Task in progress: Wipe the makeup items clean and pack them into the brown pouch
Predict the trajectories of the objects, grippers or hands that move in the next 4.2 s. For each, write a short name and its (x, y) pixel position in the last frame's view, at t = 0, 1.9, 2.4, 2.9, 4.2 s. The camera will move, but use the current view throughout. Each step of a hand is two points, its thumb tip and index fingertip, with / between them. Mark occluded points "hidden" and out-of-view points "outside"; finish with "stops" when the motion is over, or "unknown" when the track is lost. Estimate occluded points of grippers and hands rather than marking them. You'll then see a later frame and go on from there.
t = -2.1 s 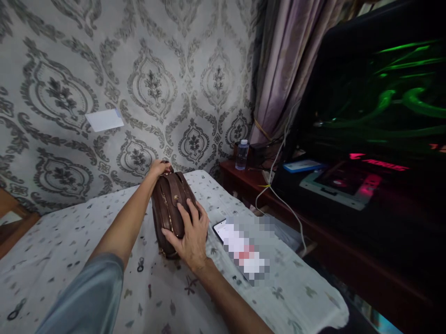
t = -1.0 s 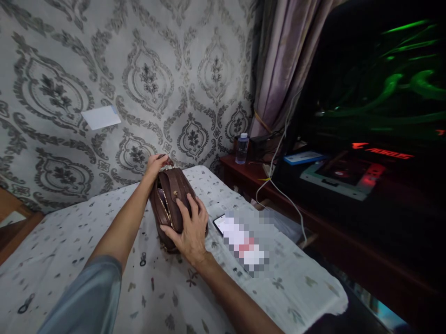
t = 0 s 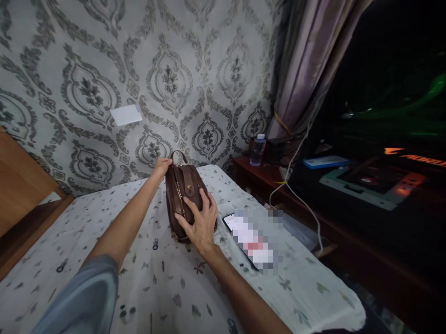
right hand: (178, 213)/(183, 198) (183, 210)/(188, 193) (189, 206)/(194, 191) (184, 208)/(190, 192) (185, 209)/(190, 192)

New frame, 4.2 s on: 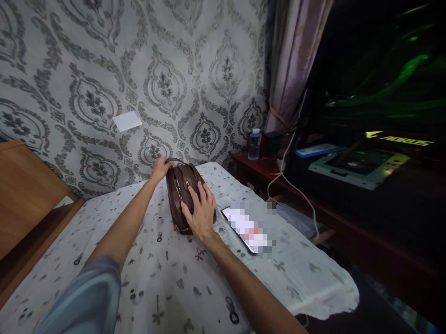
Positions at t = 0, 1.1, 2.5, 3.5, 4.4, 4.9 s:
left hand: (172, 162)/(170, 167) (188, 160)/(186, 164) (187, 162)/(186, 167) (171, 170)/(170, 172) (185, 174)/(185, 173) (192, 170)/(191, 170)
right hand: (184, 202)/(188, 187) (184, 202)/(188, 187) (178, 193)/(186, 177) (183, 197)/(189, 182) (183, 189)/(190, 178) (186, 194)/(192, 182)

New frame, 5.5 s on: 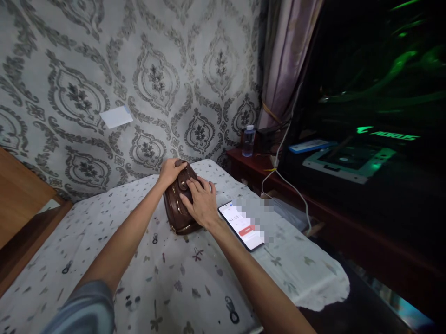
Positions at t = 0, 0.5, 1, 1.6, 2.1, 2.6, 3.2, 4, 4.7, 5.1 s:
left hand: (187, 164)/(184, 168) (187, 174)/(187, 168) unknown
right hand: (182, 193)/(185, 182) (181, 194)/(186, 181) (182, 190)/(188, 178) (182, 191)/(188, 180) (182, 189)/(187, 180) (183, 190)/(188, 180) (178, 194)/(188, 180) (178, 199)/(188, 180) (180, 210)/(188, 179) (191, 205)/(196, 180)

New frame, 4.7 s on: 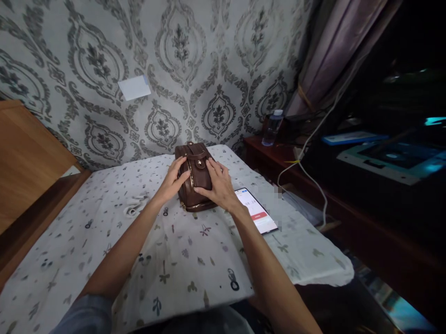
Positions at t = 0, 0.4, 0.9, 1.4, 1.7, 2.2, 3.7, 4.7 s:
left hand: (188, 171)/(188, 158) (192, 173)/(192, 158) (210, 188)/(209, 168) (209, 187)/(210, 167) (204, 190)/(209, 172) (201, 188)/(208, 171) (204, 140)/(202, 148) (190, 150)/(186, 151)
right hand: (194, 188)/(204, 160) (206, 185)/(213, 161) (215, 181)/(218, 167) (213, 181)/(218, 167) (213, 181)/(218, 167) (211, 186)/(218, 167) (197, 184)/(205, 167) (198, 183)/(203, 168)

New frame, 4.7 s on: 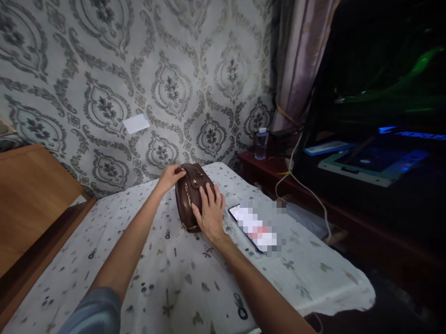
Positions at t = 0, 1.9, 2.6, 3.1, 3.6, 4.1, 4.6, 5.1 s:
right hand: (195, 203)/(199, 188) (192, 204)/(199, 188) (191, 204)/(203, 186) (192, 204)/(203, 186) (192, 204)/(203, 186) (193, 205)/(189, 193) stops

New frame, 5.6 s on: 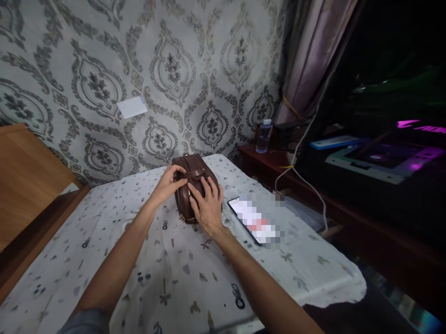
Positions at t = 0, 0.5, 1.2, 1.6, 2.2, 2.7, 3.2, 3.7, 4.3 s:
left hand: (185, 179)/(185, 173) (184, 169)/(181, 174) (186, 172)/(183, 179) (185, 171)/(186, 164) (202, 168)/(200, 170) (203, 170)/(203, 175) (188, 168)/(190, 163) (185, 174)/(184, 173) (187, 181)/(188, 180)
right hand: (193, 196)/(188, 184) (193, 196)/(188, 185) (192, 197)/(186, 185) (197, 196)/(200, 180) (200, 194)/(207, 180) (199, 195)/(204, 181) (197, 198)/(193, 186) (191, 202)/(186, 191) (195, 200)/(189, 190)

